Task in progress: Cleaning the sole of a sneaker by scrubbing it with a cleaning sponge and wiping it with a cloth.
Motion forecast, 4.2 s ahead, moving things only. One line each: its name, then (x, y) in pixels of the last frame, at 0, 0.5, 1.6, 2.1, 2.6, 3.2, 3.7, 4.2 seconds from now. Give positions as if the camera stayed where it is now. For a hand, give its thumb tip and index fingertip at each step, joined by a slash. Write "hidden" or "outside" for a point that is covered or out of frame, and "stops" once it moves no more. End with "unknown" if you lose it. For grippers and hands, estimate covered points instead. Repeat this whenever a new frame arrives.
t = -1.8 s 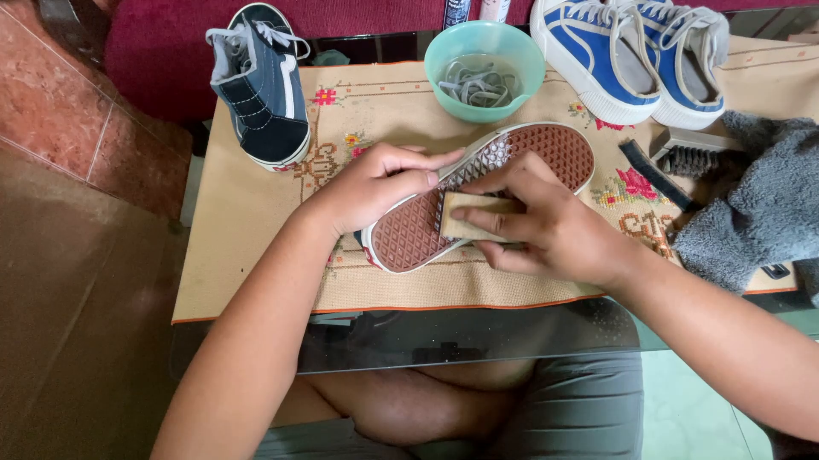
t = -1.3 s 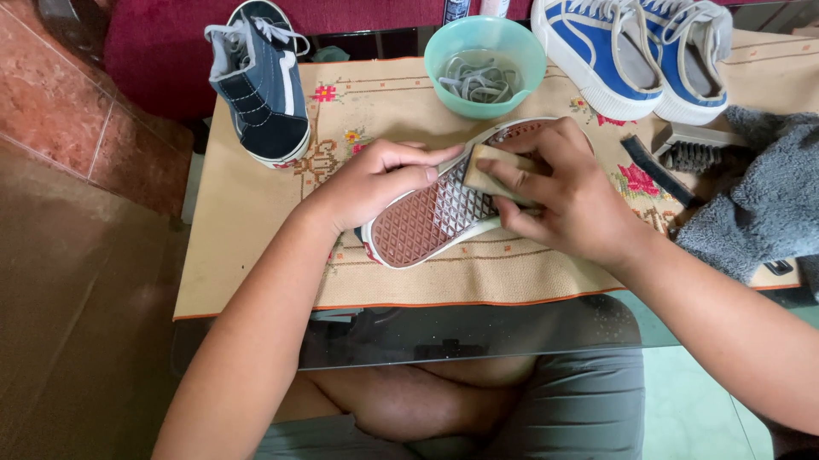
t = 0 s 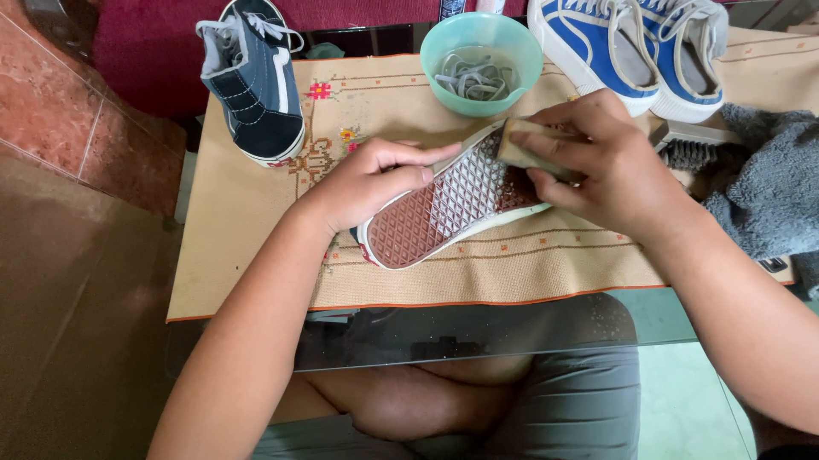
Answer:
sneaker with brown waffle sole: (473, 194) (477, 192) (478, 192) (476, 191) (477, 192) (469, 196) (469, 195) (417, 221)
wooden brush with white bristles: (540, 148) (632, 72) (575, 102) stops
gray fluffy cloth: (772, 189) (772, 189) (772, 189) (768, 210) (734, 205) (599, 181) (600, 176) (574, 183)
right hand: (531, 171)/(517, 136) (646, 88)/(671, 39) (644, 114)/(647, 92) (759, 127)/(813, 97) unknown

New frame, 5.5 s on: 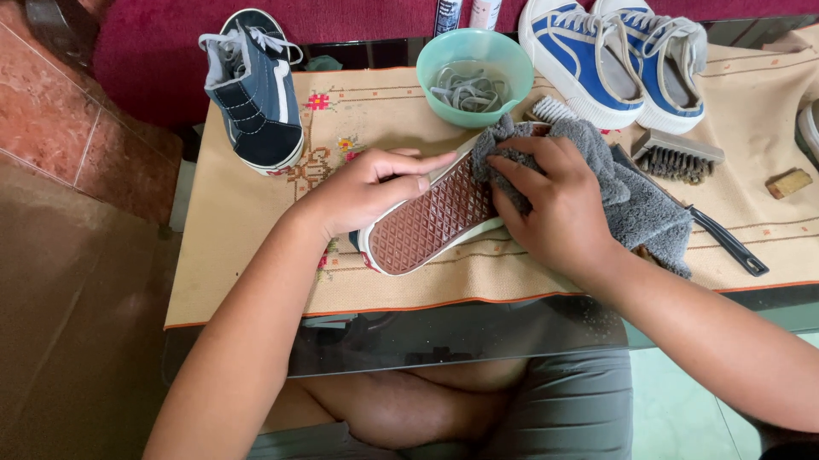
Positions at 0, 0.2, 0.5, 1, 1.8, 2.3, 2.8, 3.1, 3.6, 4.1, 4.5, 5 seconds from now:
sneaker with brown waffle sole: (466, 201) (458, 203) (449, 207) (469, 199) (467, 199) (467, 200) (449, 206) (458, 203) (461, 200) (450, 204) (448, 205) (434, 213)
gray fluffy cloth: (599, 189) (598, 188) (589, 189) (611, 190) (601, 184) (603, 184) (596, 181) (602, 180) (602, 182) (591, 183) (591, 181) (583, 178)
right hand: (498, 179)/(495, 160) (483, 203)/(482, 186) (475, 238)/(479, 220) (507, 167)/(510, 154) (493, 180)/(487, 166) (494, 174)/(489, 160) (484, 203)/(480, 189) (492, 198)/(487, 186) (494, 201)/(491, 193) (478, 237)/(481, 223) (478, 237)/(482, 223) (466, 255)/(472, 236)

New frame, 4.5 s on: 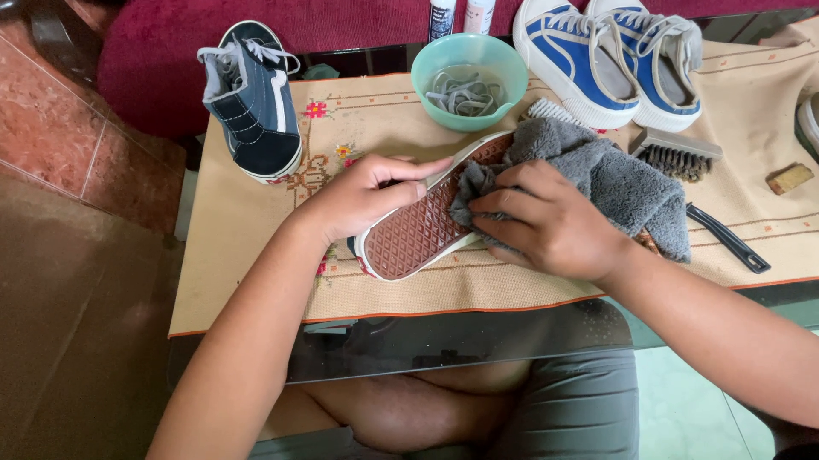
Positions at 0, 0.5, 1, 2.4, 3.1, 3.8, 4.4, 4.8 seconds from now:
sneaker with brown waffle sole: (445, 210) (432, 218) (424, 223) (432, 219) (455, 211) (433, 223) (435, 223) (412, 234)
gray fluffy cloth: (585, 183) (576, 180) (567, 184) (574, 184) (590, 185) (572, 182) (579, 184) (565, 185)
left hand: (430, 188)/(453, 162) (426, 189)/(450, 165) (430, 188)/(453, 161) (429, 189)/(452, 163) (427, 189)/(449, 163) (432, 190)/(450, 180) (424, 190)/(444, 174) (428, 189)/(447, 171)
right hand: (475, 240)/(479, 226) (463, 259)/(470, 240) (458, 256)/(456, 238) (458, 228)/(458, 215) (474, 188)/(471, 174) (453, 207)/(450, 197) (455, 207)/(453, 197) (445, 245)/(445, 230)

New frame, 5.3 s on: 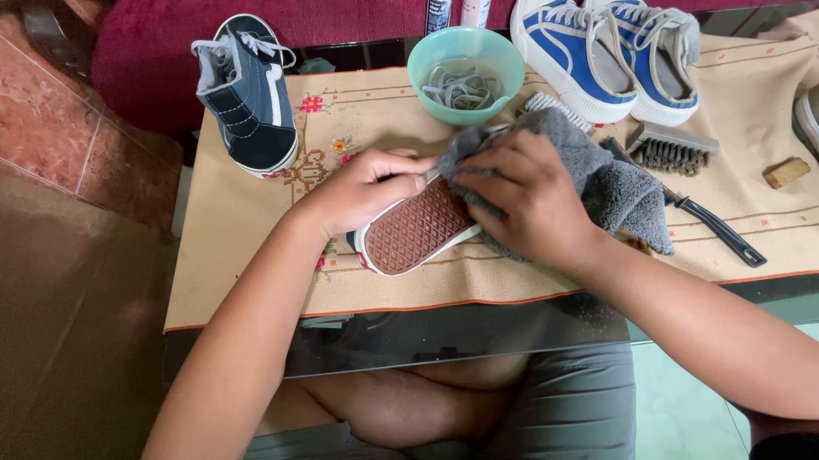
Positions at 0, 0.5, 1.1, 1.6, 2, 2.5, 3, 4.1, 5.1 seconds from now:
sneaker with brown waffle sole: (443, 210) (436, 214) (425, 220) (411, 228) (429, 216) (452, 202) (439, 208) (426, 214) (466, 195)
gray fluffy cloth: (582, 176) (575, 174) (571, 172) (564, 175) (576, 174) (592, 178) (578, 173) stops
left hand: (425, 182)/(440, 162) (421, 179)/(439, 184) (419, 177)/(442, 184) (423, 178)/(439, 172) (426, 178)/(441, 167) (429, 177)/(444, 164) (427, 175)/(443, 167) (428, 175)/(443, 164) (426, 175)/(452, 152)
right hand: (461, 192)/(458, 181) (450, 196)/(447, 182) (444, 212)/(441, 196) (447, 236)/(445, 214) (455, 214)/(453, 198) (469, 187)/(470, 168) (457, 202)/(455, 183) (450, 216)/(455, 198) (562, 131)/(558, 124)

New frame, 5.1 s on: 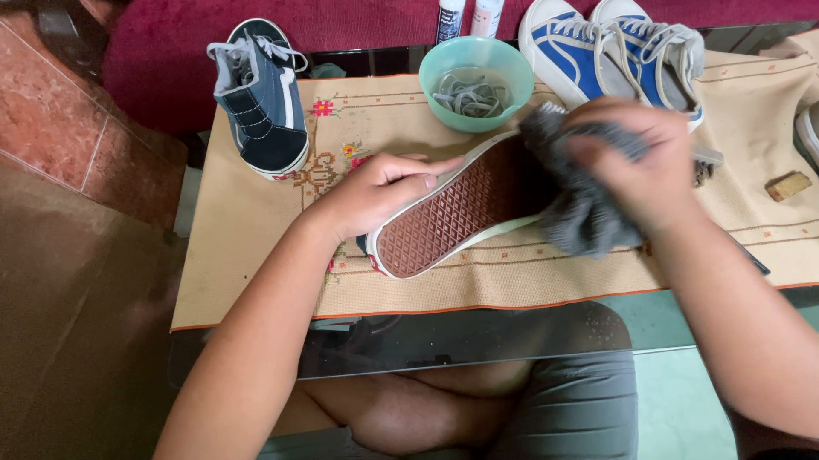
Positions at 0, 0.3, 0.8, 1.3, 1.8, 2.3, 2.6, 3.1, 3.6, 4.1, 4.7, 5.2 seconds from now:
sneaker with brown waffle sole: (475, 202) (477, 202) (476, 203) (476, 202) (476, 203) (475, 203) (478, 203) (472, 202) (521, 174) (522, 185) (512, 189) (509, 187)
wooden brush with white bristles: (550, 109) (550, 109) (550, 109) (550, 109) (564, 122) (577, 127) (588, 110) (570, 100) (635, 80) (626, 56) (471, 69) (479, 55)
gray fluffy cloth: (586, 181) (601, 180) (642, 176) (758, 163) stops
left hand: (436, 182)/(462, 159) (435, 183)/(465, 158) (432, 184)/(463, 158) (434, 184)/(464, 159) (434, 186)/(462, 160) (431, 186)/(452, 168) (424, 243)/(444, 167) (376, 288)/(415, 189) (421, 249)/(451, 150) (425, 253)/(464, 156) (432, 260)/(461, 154) (431, 259)/(460, 154)

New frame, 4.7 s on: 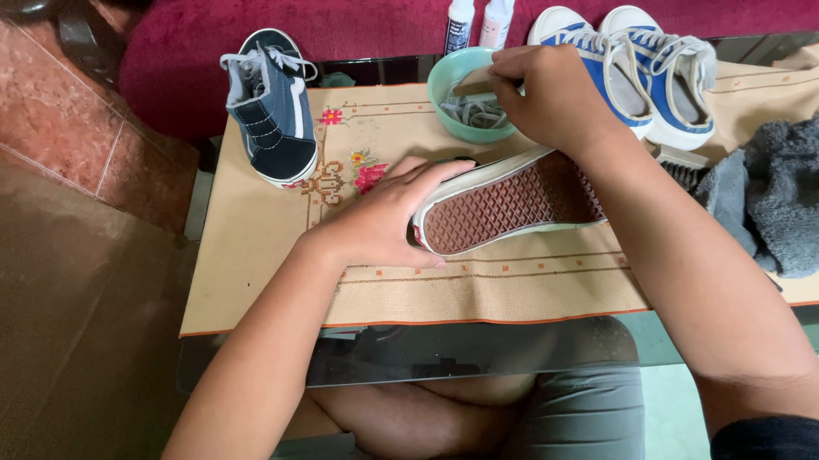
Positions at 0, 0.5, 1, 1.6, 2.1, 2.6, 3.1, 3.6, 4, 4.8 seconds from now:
sneaker with brown waffle sole: (522, 201) (520, 198) (522, 198) (523, 196) (526, 194) (514, 205) (530, 180) (524, 184) stops
wooden brush with white bristles: (484, 84) (493, 72) (507, 52) (510, 52) (543, 41) (509, 165) (490, 194) (476, 236) (482, 246) (495, 211)
right hand: (504, 80)/(507, 91) (510, 75)/(509, 79) (521, 61)/(525, 43) (533, 46)/(546, 38) (582, 31)/(548, 27) (533, 184)/(515, 139) (486, 223)/(477, 184) (478, 258)/(462, 216) (483, 265)/(469, 230) (494, 241)/(479, 207)

